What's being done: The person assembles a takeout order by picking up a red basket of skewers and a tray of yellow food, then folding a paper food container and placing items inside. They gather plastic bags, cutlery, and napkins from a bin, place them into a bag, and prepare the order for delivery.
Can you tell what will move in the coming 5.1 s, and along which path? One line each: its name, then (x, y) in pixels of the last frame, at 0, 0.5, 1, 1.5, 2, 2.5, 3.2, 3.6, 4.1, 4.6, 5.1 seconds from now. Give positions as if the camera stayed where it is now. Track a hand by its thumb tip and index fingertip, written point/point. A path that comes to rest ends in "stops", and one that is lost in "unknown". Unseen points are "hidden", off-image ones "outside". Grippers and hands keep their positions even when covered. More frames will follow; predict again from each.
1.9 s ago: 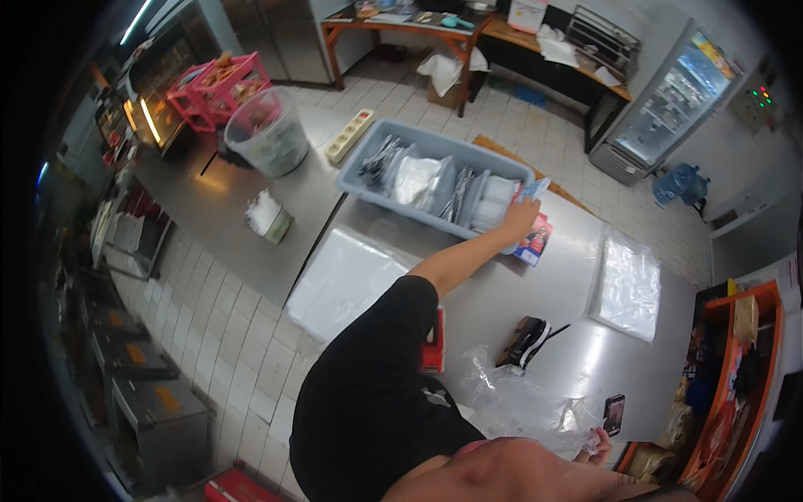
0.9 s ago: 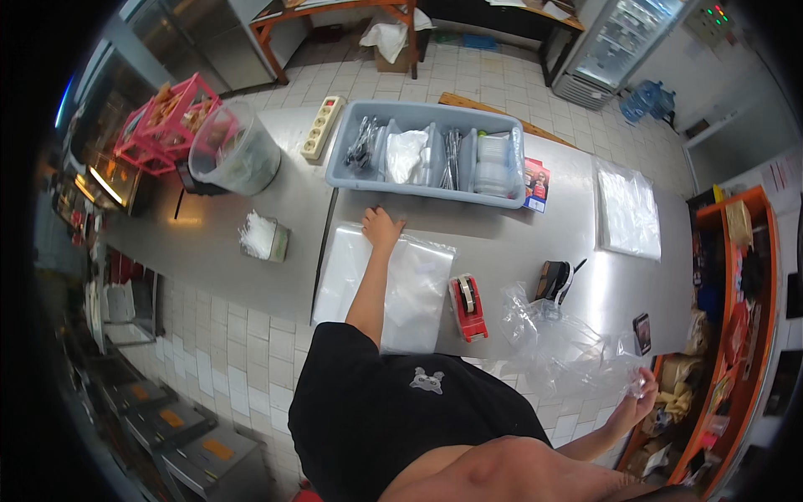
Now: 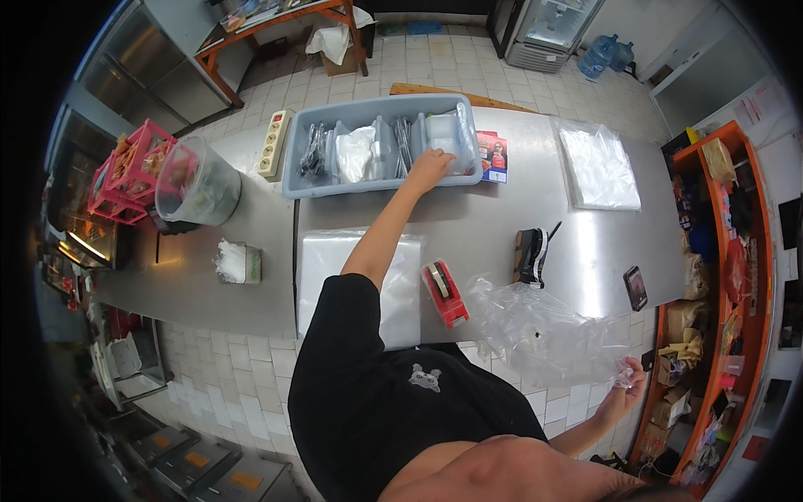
large stack of clear plastic bags: (361, 286) (361, 286) (345, 293) (349, 295) (266, 330) (170, 373) (184, 294) stops
crumpled clear plastic bag: (546, 333) (561, 335) (537, 305) (509, 314) (482, 320) (457, 309) (383, 333) (294, 359) (170, 375) (198, 374) (203, 385)
left hand: (452, 167)/(454, 156) (388, 249)/(373, 228) (397, 330)/(381, 297) (332, 294)/(306, 284) (316, 323)/(311, 309) (146, 370)/(135, 355) (243, 317)/(233, 311) (293, 327)/(287, 306) (205, 426)/(195, 424) (209, 396)/(201, 382) (211, 409)/(206, 394)
right hand: (623, 371)/(628, 381) (641, 362)/(645, 372) (635, 329)/(642, 337) (612, 352)/(618, 363) (591, 337)/(597, 334) (550, 307)/(555, 312) (457, 351)/(476, 361) (317, 407)/(313, 393) (351, 274)/(343, 253) (335, 258)/(338, 247) (289, 286)/(292, 284)

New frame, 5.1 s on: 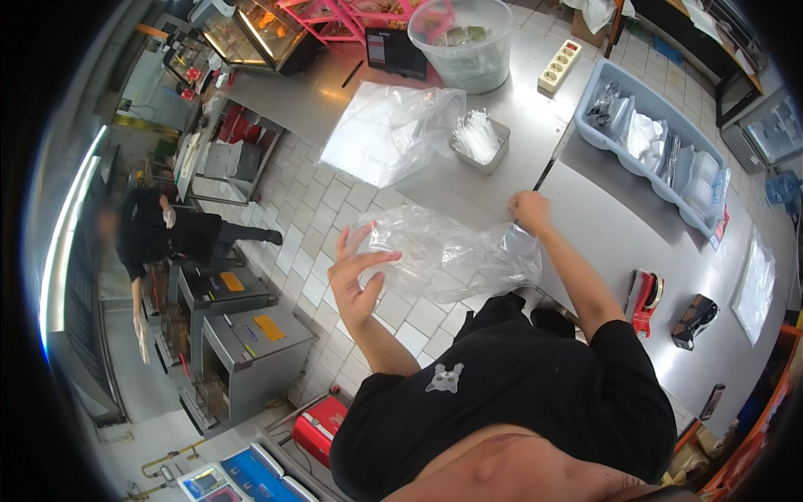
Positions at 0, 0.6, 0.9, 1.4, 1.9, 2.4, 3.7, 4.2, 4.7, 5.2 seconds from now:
crumpled clear plastic bag: (445, 254) (386, 211) (337, 118) (383, 107) (394, 118) (390, 113) (399, 121) stops
red tape dispenser: (644, 300) (644, 300) (644, 300) (638, 304) (566, 201) (524, 131) stops
black tape dispenser: (694, 321) (694, 321) (694, 321) (694, 321) (694, 321) (694, 321) (501, 180) (507, 189) (502, 181) (511, 181)
left hand: (381, 278)/(389, 257) (288, 194)/(267, 167) (207, 41)/(179, 31) (363, 123)/(352, 102) (373, 159)/(367, 124) (376, 137)/(371, 109) (419, 195)/(415, 181) (523, 206)/(481, 186) (488, 202)/(446, 184) (474, 264)/(446, 244)
right hand: (511, 198)/(513, 198) (508, 261)/(500, 234) (517, 242)/(511, 216) (619, 324)/(647, 328) (556, 220)/(579, 217) (611, 290)/(629, 294) (490, 213)/(511, 185) (663, 308)/(672, 309) (557, 305)/(561, 284) (560, 252)/(567, 228)

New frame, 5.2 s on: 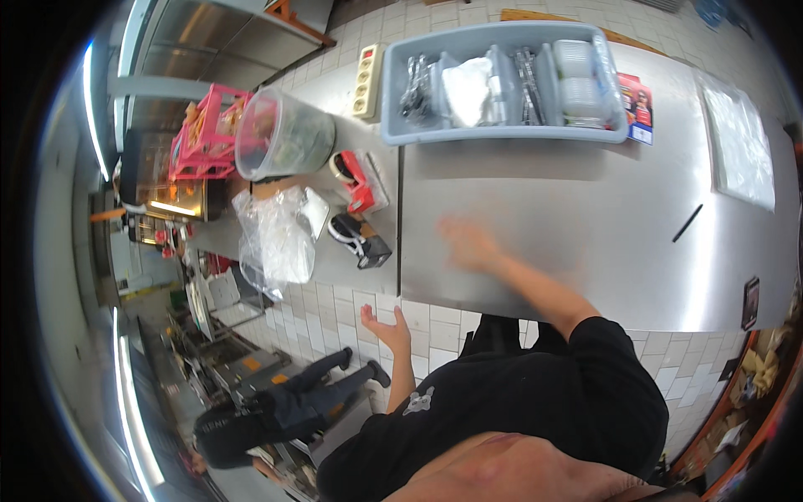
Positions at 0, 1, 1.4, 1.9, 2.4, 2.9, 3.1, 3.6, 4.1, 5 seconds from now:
flat pack of white plastic bags: (738, 142) (738, 142) (738, 142) (738, 142) (738, 142) (738, 142) (738, 142) (738, 142) (738, 142) (724, 129)
black pen: (688, 222) (688, 222) (688, 222) (688, 222) (688, 222) (688, 222) (688, 222) (688, 222) (688, 213) (587, 325)
left hand: (394, 310)/(360, 308) (414, 285)/(401, 271) (536, 316)/(541, 295) (589, 207)/(577, 176) (601, 338)/(600, 333) (672, 291)/(686, 276) (666, 223)/(674, 197) (643, 275)/(643, 268) (672, 219)/(664, 212) (587, 312)/(596, 318)
right hand: (456, 263)/(453, 236) (490, 331)/(484, 314) (524, 346)/(532, 333) (573, 397)/(553, 393) (571, 375)/(567, 374) (524, 391)/(524, 391) (564, 399)/(562, 396) (634, 392)/(634, 387) (732, 325)/(738, 319) (739, 167)/(735, 161)

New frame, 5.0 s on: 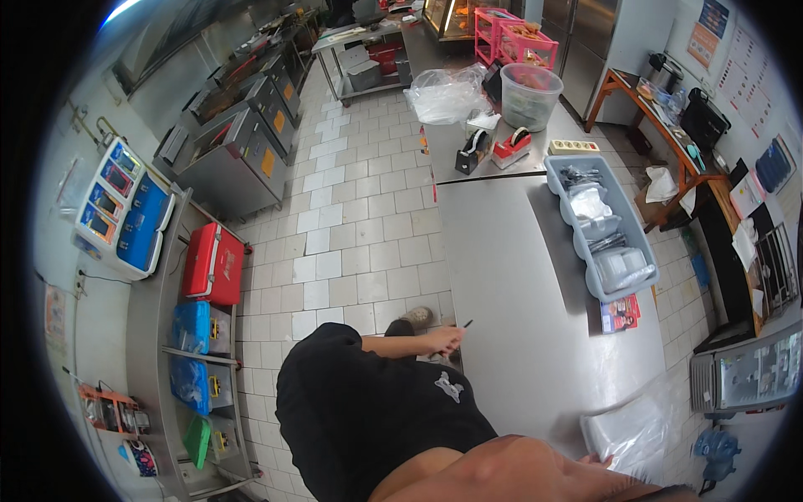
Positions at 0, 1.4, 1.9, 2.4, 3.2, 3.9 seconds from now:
flat pack of white plastic bags: (631, 430) (448, 96) (454, 100) stops
black pen: (463, 328) hidden hidden (457, 276) (517, 363) (519, 366)
left hand: (465, 333)/(461, 344) (417, 118)/(416, 115) (392, 242)/(390, 245) (458, 286)/(448, 289) (517, 355)/(511, 358) (518, 362)/(510, 363)
right hand: (609, 457)/(609, 455) (405, 205)/(413, 198) (377, 319)/(379, 318) (458, 394)/(476, 412) (548, 368)/(565, 349) (662, 355)/(665, 352)

